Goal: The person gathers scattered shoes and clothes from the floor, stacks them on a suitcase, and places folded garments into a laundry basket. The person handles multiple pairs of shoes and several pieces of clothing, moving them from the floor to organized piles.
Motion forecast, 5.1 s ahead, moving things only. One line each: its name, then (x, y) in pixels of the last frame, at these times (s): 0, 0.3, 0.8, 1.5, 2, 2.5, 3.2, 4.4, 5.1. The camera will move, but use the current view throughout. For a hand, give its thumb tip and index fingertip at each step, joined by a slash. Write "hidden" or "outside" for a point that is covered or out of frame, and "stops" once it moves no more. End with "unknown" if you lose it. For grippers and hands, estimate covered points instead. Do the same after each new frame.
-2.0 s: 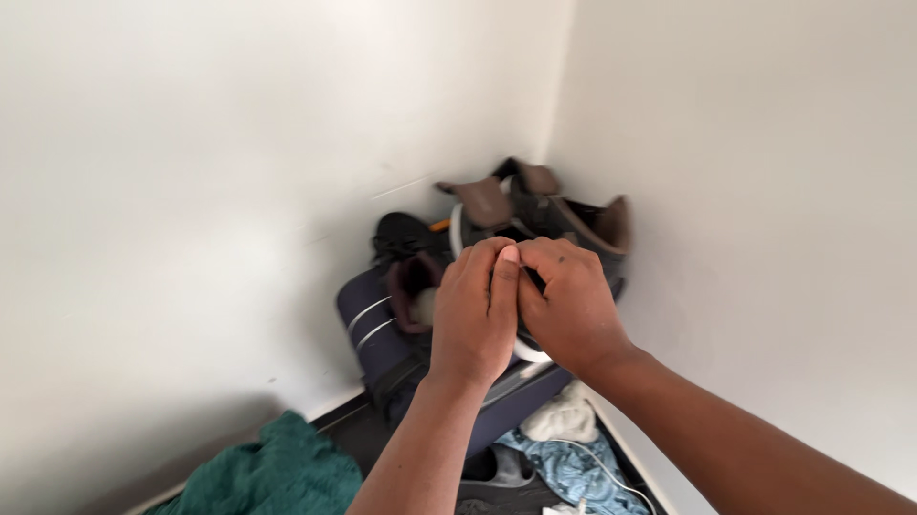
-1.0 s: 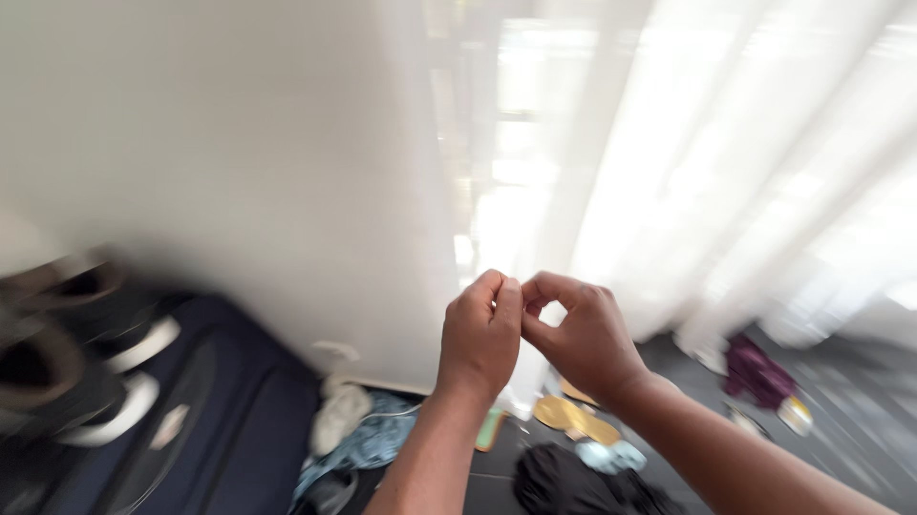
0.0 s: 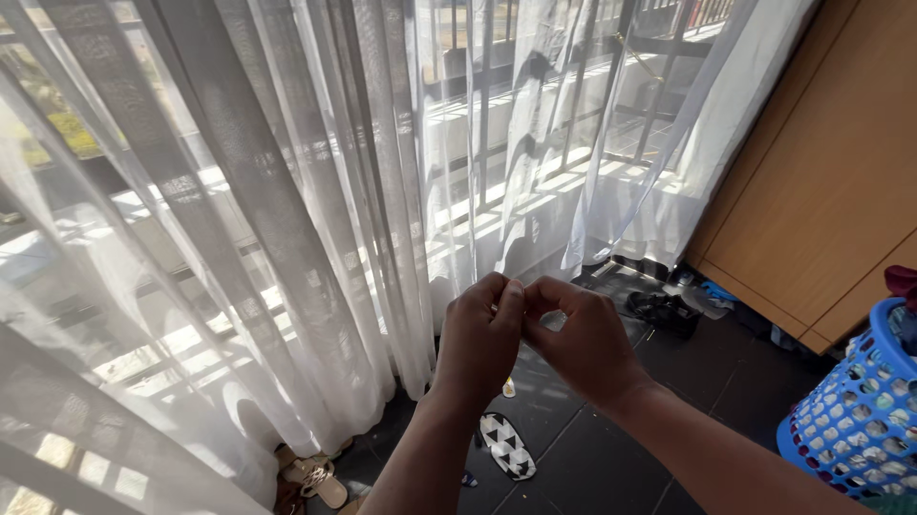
black sneaker with purple lining: (662, 312) (662, 312) (662, 312) (662, 312) (662, 312) (662, 312) (662, 312) (690, 285) (668, 219)
left hand: (514, 289)/(522, 307) (605, 249)/(606, 264) (681, 200)/(686, 205) (743, 186)/(743, 185) (751, 160)/(748, 159) (731, 199)/(729, 200) (707, 302)/(695, 301) (707, 285)/(700, 287) (665, 203)/(663, 203)
right hand: (512, 317)/(518, 308) (600, 281)/(601, 273) (677, 231)/(679, 215) (737, 193)/(739, 187) (745, 165)/(744, 162) (727, 206)/(728, 205) (723, 300)/(714, 292) (711, 290)/(698, 281) (690, 202)/(680, 200)

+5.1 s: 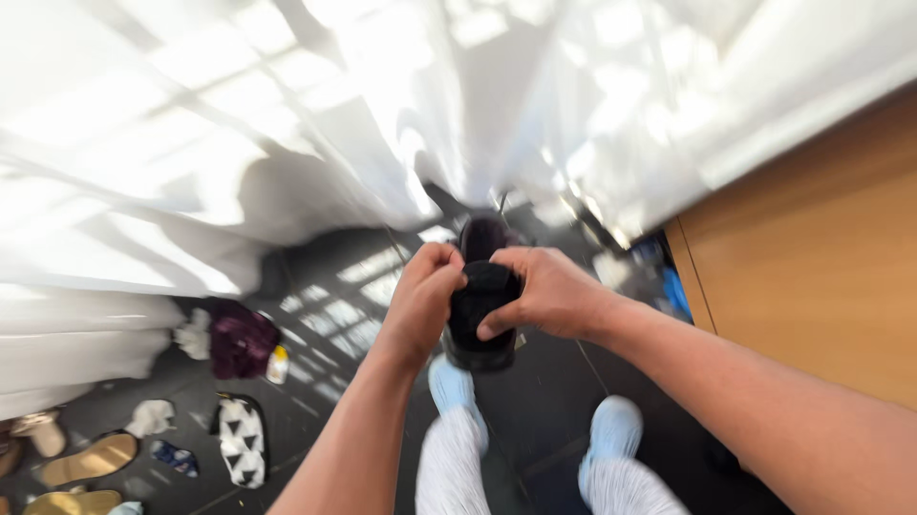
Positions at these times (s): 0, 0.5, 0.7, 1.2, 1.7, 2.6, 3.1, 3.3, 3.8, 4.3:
black sneaker with purple lining: (483, 293) outside hidden hidden hidden hidden hidden hidden hidden hidden
left hand: (460, 278)/(458, 274) (48, 494)/outside unknown
right hand: (486, 335)/(487, 296) (108, 504)/(17, 370) unknown

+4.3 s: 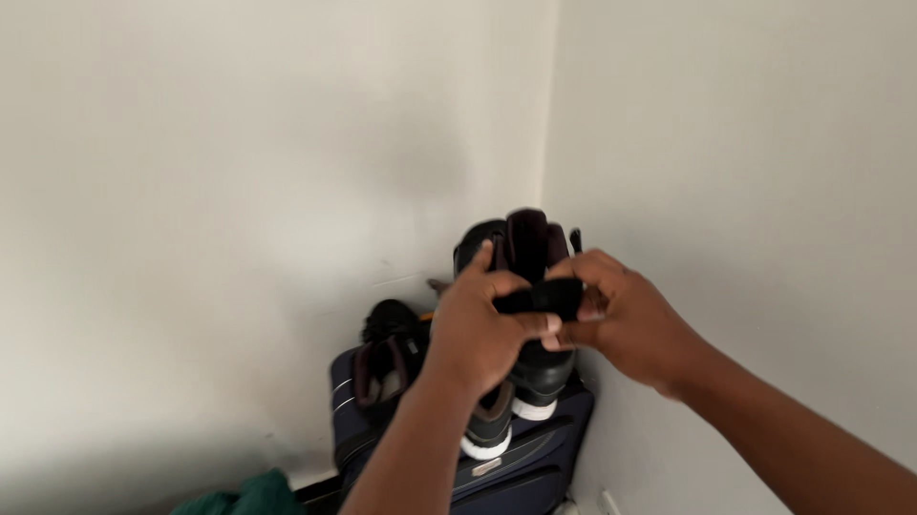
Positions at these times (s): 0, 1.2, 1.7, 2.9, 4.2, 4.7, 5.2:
black sneaker with purple lining: (523, 286) (519, 265) (523, 275) (547, 297) hidden hidden hidden
left hand: (554, 326)/(537, 303) (530, 321)/(489, 286) (527, 328)/(491, 295) (518, 376)/(517, 350) outside unknown
right hand: (543, 340)/(544, 294) (529, 318)/(540, 269) (531, 335)/(531, 280) (516, 413)/(522, 345) outside unknown

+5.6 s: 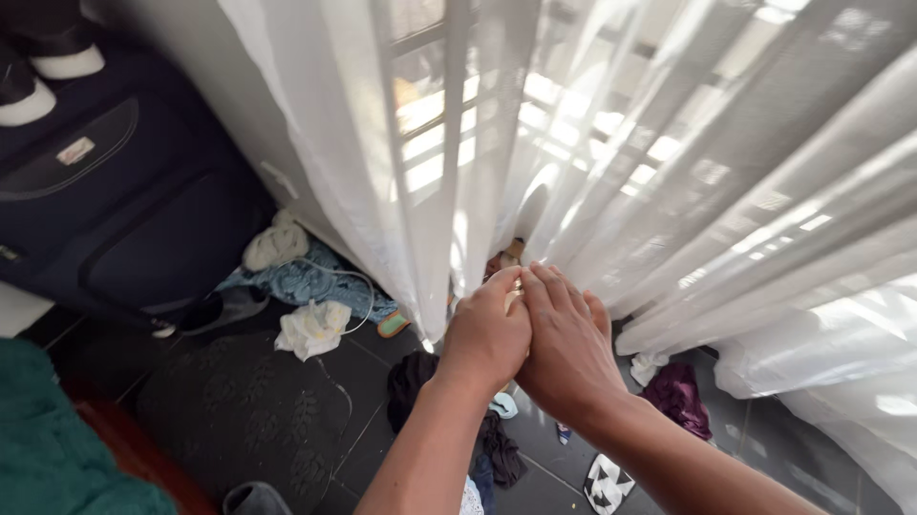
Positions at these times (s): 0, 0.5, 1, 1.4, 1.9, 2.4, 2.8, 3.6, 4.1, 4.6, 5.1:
glossy black sandal with studded edge: hidden (513, 340) (513, 340) (513, 340) (513, 340) (512, 350) (519, 362) (501, 369) (501, 363) (504, 359) (524, 373)
left hand: (521, 298)/(521, 270) (451, 287)/(468, 248) (520, 284)/(504, 267) (547, 315)/(530, 303) (509, 363)/(490, 354) (497, 363)/(470, 360) (489, 354)/(469, 355) (490, 342)/(476, 346) (492, 334)/(471, 337) (487, 330)/(472, 336) (488, 337)/(478, 312)
right hand: (509, 339)/(529, 268) (480, 303)/(472, 241) (530, 294)/(522, 256) (551, 315)/(546, 288) (520, 360)/(520, 333) (513, 362)/(522, 332) (511, 352)/(515, 340) (495, 340)/(498, 334) (501, 324)/(510, 304) (506, 316)/(523, 312) (505, 327)/(492, 307)

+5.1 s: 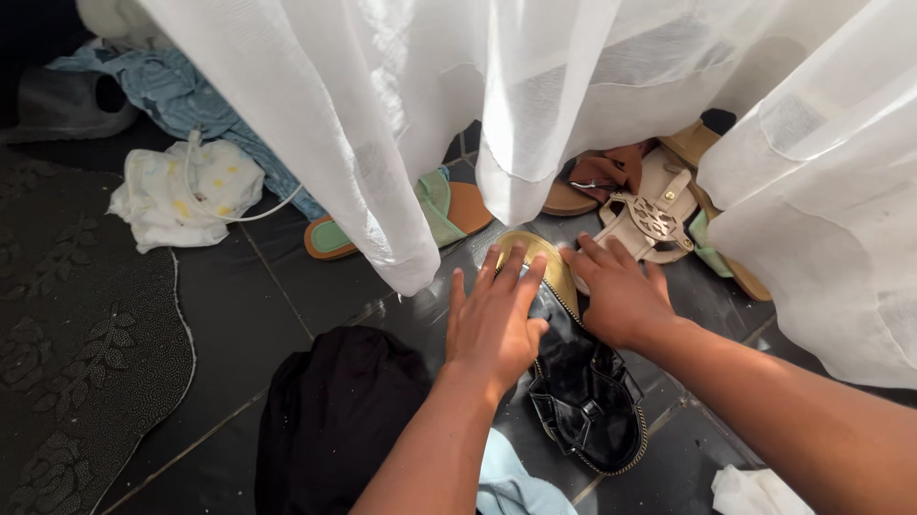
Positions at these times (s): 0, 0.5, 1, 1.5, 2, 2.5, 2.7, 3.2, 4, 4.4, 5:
beige sandal with medallion: (642, 222) (668, 231) (536, 329) (533, 349) stops
glossy black sandal with studded edge: (692, 143) (692, 143) (692, 143) (692, 143) (692, 143) (692, 143) (729, 206) (701, 253) (590, 281) (565, 319) (565, 319)
mint green sandal: (724, 250) (724, 250) (724, 250) (710, 233) (725, 265) (725, 265) (725, 265) (676, 321) (638, 267) (665, 314) (665, 314)
left hand: (541, 322)/(536, 250) (562, 333)/(542, 270) (558, 311)/(522, 242) (578, 263)/(567, 219) (657, 267)/(647, 218) (694, 192)/(676, 193) (639, 152)/(638, 188) (583, 181)/(582, 226) (499, 185)/(491, 198) (515, 142)/(516, 140) (489, 235)/(450, 205)
right hand: (594, 308)/(577, 251) (620, 288)/(692, 274) (569, 401)/(590, 330) (698, 253)/(736, 220) (730, 216)/(713, 220) (762, 142)/(758, 183) (730, 163)/(741, 182) (683, 270)/(715, 243) (570, 290)/(591, 232) (546, 204)/(545, 174) (584, 272)/(571, 218)

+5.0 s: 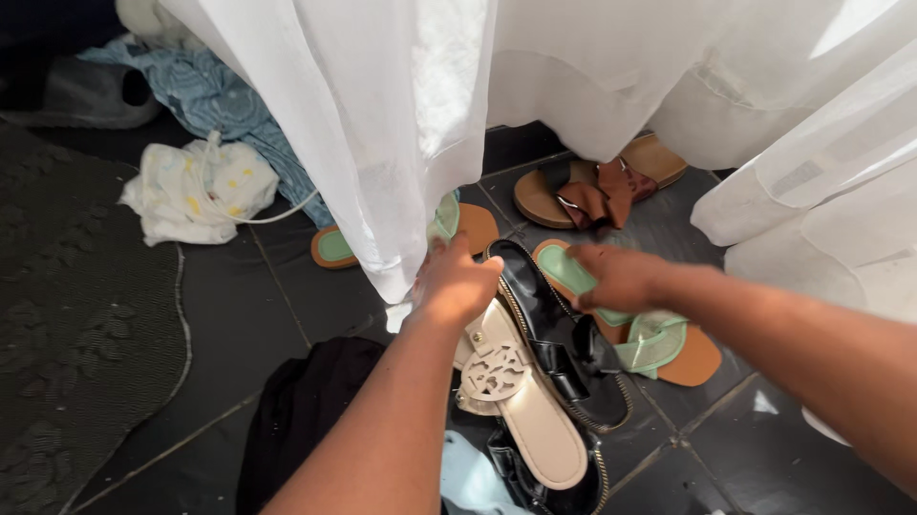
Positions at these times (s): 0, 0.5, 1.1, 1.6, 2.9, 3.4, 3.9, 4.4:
glossy black sandal with studded edge: (537, 484) (537, 484) (537, 484) (537, 484) outside (605, 514) outside outside
beige sandal with medallion: (509, 383) (509, 383) (509, 383) (509, 383) (546, 489) (549, 483) (550, 488) (530, 439)
glossy black sandal with studded edge: (559, 338) (559, 338) (559, 338) (559, 338) (559, 338) (588, 378) (628, 381) (571, 397)
mint green sandal: (433, 232) (435, 242) (451, 282) (447, 319) (523, 373) (525, 371) (527, 366) (497, 321)
brown cross-strap sandal: (619, 183) (622, 204) (672, 283) stops
left hand: (493, 262)/(456, 228) (485, 291)/(453, 250) (477, 297)/(450, 273) (436, 301)/(424, 331) (516, 353)/(443, 330) (512, 359)/(475, 350) (517, 351)/(478, 339) (492, 328)/(469, 323)
right hand: (583, 305)/(574, 251) (573, 283)/(573, 231) (604, 317)/(628, 305) (573, 328)/(596, 310) (577, 336)/(580, 308) (559, 370)/(589, 335) (604, 317)/(602, 311) (548, 331)/(544, 329)

